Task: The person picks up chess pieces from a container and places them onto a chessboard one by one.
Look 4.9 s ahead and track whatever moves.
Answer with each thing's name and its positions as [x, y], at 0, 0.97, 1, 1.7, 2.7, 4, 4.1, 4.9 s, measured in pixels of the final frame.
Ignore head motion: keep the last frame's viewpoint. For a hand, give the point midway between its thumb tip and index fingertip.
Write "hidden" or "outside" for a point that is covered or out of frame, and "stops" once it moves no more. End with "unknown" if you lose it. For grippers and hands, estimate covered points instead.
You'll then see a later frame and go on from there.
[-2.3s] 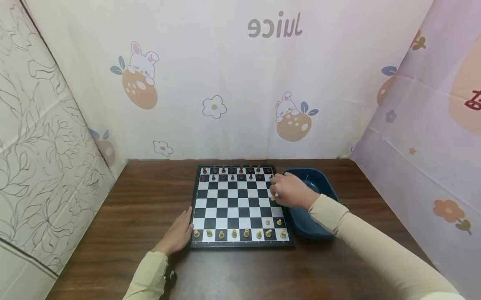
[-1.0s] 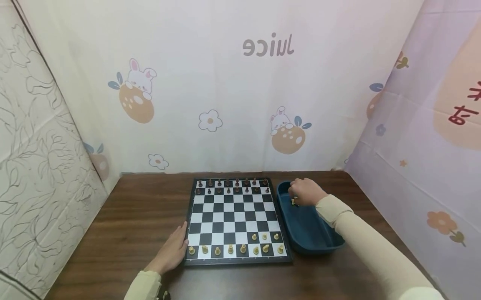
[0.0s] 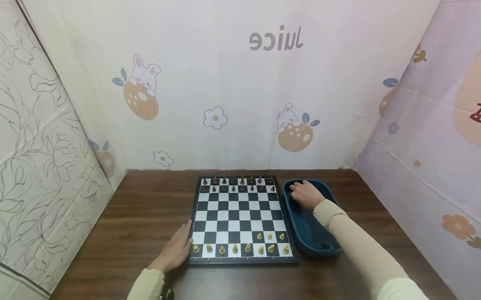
gold chess pawn: hidden [284, 201] [282, 202] [245, 232] stops
gold chess pawn: hidden hidden hidden [290, 196] hidden hidden hidden [251, 208]
right hand: [303, 199] [293, 201] [290, 202] [251, 232] [271, 213] [303, 202] [304, 201] [259, 212]

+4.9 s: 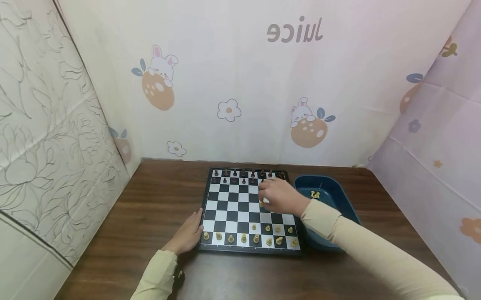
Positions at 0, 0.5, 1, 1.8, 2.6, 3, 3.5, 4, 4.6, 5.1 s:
gold chess pawn: [262, 202] [242, 223] [244, 227] stops
gold chess pawn: hidden hidden hidden hidden hidden hidden [296, 189] [248, 210] [239, 219] [233, 226]
right hand: [269, 205] [248, 224] [271, 209] [321, 193] [318, 195] [320, 193] [305, 188] [255, 212] [236, 224] [258, 208]

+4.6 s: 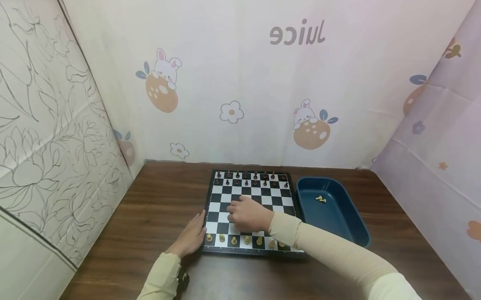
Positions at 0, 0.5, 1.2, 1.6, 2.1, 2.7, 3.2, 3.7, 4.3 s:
gold chess pawn: [243, 221] [236, 228] stops
gold chess pawn: [319, 198] [319, 198] [319, 198] [311, 195] [303, 191] [296, 188] [240, 208] [224, 227] [225, 226]
right hand: [239, 226] [261, 210] [326, 192] [326, 196] [326, 194] [306, 187] [248, 208] [230, 226] [280, 201]

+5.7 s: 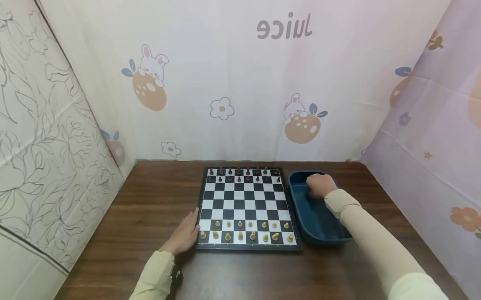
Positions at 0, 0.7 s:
right hand: [320, 191] [265, 192]

